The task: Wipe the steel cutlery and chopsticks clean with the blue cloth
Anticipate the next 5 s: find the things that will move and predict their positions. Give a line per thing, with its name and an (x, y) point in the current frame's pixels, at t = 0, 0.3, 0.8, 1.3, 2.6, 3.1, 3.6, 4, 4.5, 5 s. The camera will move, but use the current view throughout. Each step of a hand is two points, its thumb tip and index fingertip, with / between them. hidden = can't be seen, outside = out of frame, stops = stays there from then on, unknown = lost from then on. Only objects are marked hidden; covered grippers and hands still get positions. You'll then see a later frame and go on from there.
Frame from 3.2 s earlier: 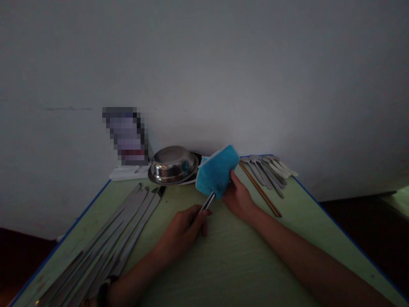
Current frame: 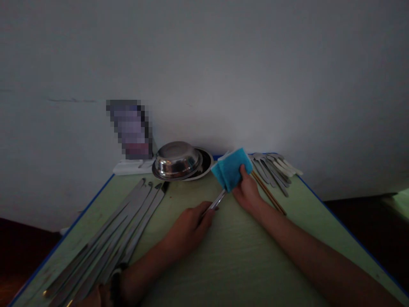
blue cloth with white edging: (232, 169) (237, 168) (214, 179) (226, 172) (230, 172) (222, 175) (221, 177) (236, 170) (216, 180) (227, 173)
steel table knife: (222, 196) (229, 194) (220, 183) (225, 200) (223, 207) (214, 200) (214, 203) (217, 203) (210, 206) (217, 205)
left hand: (214, 211)/(217, 213) (218, 227)/(224, 222) (213, 212)/(219, 215) (217, 229)/(226, 230) (213, 236)/(209, 243) (209, 214)/(213, 203) (212, 211)/(209, 217) (213, 216)/(208, 227) (210, 212)/(207, 225) (214, 219)/(208, 229)
right hand: (242, 163)/(236, 164) (246, 163)/(239, 162) (217, 185)/(211, 182) (232, 167)/(226, 167) (233, 167)/(229, 168) (225, 173)/(222, 171) (228, 170)/(220, 172) (244, 161)/(235, 165) (223, 174)/(216, 173) (236, 166)/(230, 166)

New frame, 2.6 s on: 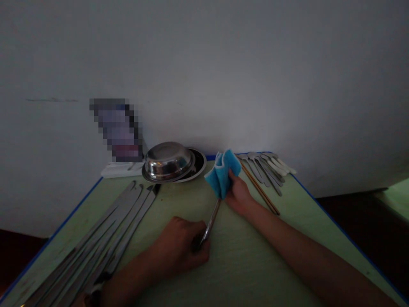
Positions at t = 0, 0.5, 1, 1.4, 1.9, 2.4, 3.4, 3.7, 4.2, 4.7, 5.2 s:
blue cloth with white edging: (222, 172) (215, 176) (213, 178) (229, 171) (208, 182) (220, 174) (221, 173) (224, 171) (208, 185) (226, 172) (217, 174)
steel table knife: (215, 209) (206, 202) (206, 205) (209, 205) (202, 208) (210, 207) (210, 208) (210, 210) (203, 212) (209, 210) (207, 208)
left hand: (205, 239)/(200, 247) (201, 217)/(205, 205) (204, 214)/(201, 219) (204, 219)/(199, 230) (202, 215)/(199, 228) (206, 222)/(200, 232) (207, 225)/(201, 234) (208, 229)/(201, 239) (203, 220)/(202, 220) (202, 227)/(207, 212) (204, 224)/(207, 216)
right hand: (226, 168)/(222, 168) (217, 173)/(214, 171) (221, 171)/(213, 173) (236, 161)/(228, 166) (215, 175)/(208, 174) (229, 166)/(223, 167) (230, 165)/(223, 167) (233, 164)/(225, 165) (212, 180)/(210, 181) (235, 165)/(229, 164) (221, 170)/(216, 169)

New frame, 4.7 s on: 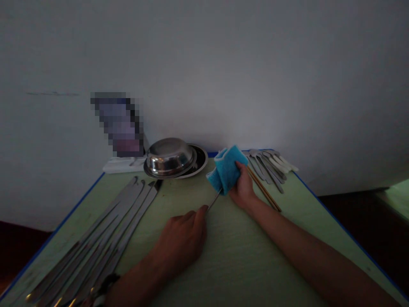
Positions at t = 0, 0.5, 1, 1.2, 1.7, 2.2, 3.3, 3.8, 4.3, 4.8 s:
blue cloth with white edging: (227, 169) (218, 171) (214, 177) (215, 176) (225, 170) (206, 182) (217, 172) (211, 177) (228, 167) (219, 171)
steel table knife: (210, 206) (208, 204) (206, 203) (207, 203) (208, 206) (202, 207) (206, 203) (204, 204) (209, 204) (204, 199)
left hand: (203, 223)/(207, 209) (204, 221)/(208, 212) (203, 217)/(206, 207) (202, 217)/(208, 202) (203, 222)/(208, 207) (202, 217)/(204, 214) (203, 215)/(206, 213) (205, 215)/(201, 217) (205, 216)/(208, 213) (199, 210)/(207, 197)
right hand: (236, 163)/(230, 161) (222, 167)/(217, 166) (221, 172)/(216, 171) (225, 168)/(218, 168) (237, 160)/(228, 162) (208, 182)/(210, 184) (224, 166)/(219, 170) (219, 169)/(216, 180) (238, 158)/(231, 160) (224, 166)/(219, 166)

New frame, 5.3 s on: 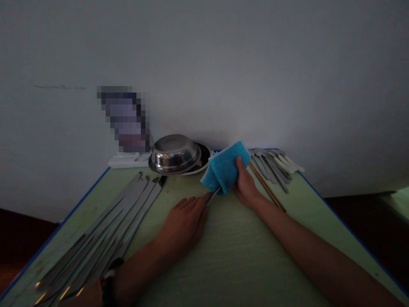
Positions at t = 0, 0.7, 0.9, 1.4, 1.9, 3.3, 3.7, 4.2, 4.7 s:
steel table knife: (210, 199) (212, 198) (213, 196) (215, 196) (209, 206) (202, 207) (203, 209) (200, 207) (198, 215)
left hand: (208, 209)/(214, 196) (208, 213)/(221, 195) (208, 213)/(218, 195) (208, 217)/(219, 191) (210, 216)/(215, 187) (205, 207)/(208, 185) (209, 208)/(212, 187) (204, 205)/(207, 182) (209, 206)/(211, 187)
right hand: (237, 158)/(226, 161) (238, 158)/(228, 159) (244, 157)/(232, 156) (245, 155)/(231, 154) (237, 158)/(225, 159) (242, 158)/(226, 158) (239, 158)/(225, 158) (239, 158)/(222, 159) (239, 158)/(221, 158)

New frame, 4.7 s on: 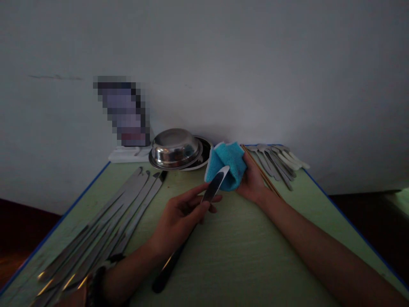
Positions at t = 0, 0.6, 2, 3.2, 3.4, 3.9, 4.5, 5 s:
blue cloth with white edging: (226, 165) (226, 166) (223, 165) (222, 166) (222, 166) (234, 159) (221, 167) (219, 165)
steel table knife: (199, 211) (200, 213) (203, 207) (223, 209) (215, 194) (229, 187) (216, 188) (217, 193)
left hand: (210, 203)/(213, 183) (213, 206)/(212, 186) (212, 203)/(209, 192) (230, 286)/(225, 253) (227, 241)/(222, 237) (220, 224)/(223, 216) (213, 203)/(212, 216) (216, 213)/(209, 225)
right hand: (242, 153)/(223, 153) (241, 153)/(223, 153) (222, 169)/(218, 166) unknown

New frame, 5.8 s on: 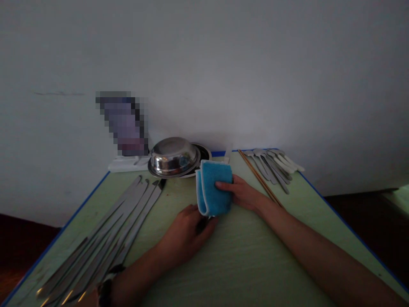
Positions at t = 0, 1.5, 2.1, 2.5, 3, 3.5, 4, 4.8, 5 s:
blue cloth with white edging: (214, 188) (232, 171) (220, 180) (229, 174) (212, 186) (226, 177) (231, 174) (236, 167) (238, 166)
steel table knife: (215, 194) (222, 214) (216, 212) (221, 216) (215, 212) (220, 214) (222, 214) (225, 210) (222, 206)
left hand: (213, 220)/(211, 228) (211, 244)/(212, 246) (210, 233)/(209, 237) (211, 242)/(211, 247) (212, 228)/(210, 230) (211, 241)/(212, 245) (212, 247)/(212, 249) (219, 234)/(221, 236) (216, 226)/(218, 234)
right hand: (218, 182)/(211, 177) (235, 160)/(230, 167) (224, 171)/(217, 179) (234, 163)/(228, 170) (219, 174)/(215, 179) (228, 166)/(222, 174) (233, 163)/(229, 170) (242, 157)/(236, 160) (244, 158)/(239, 159)

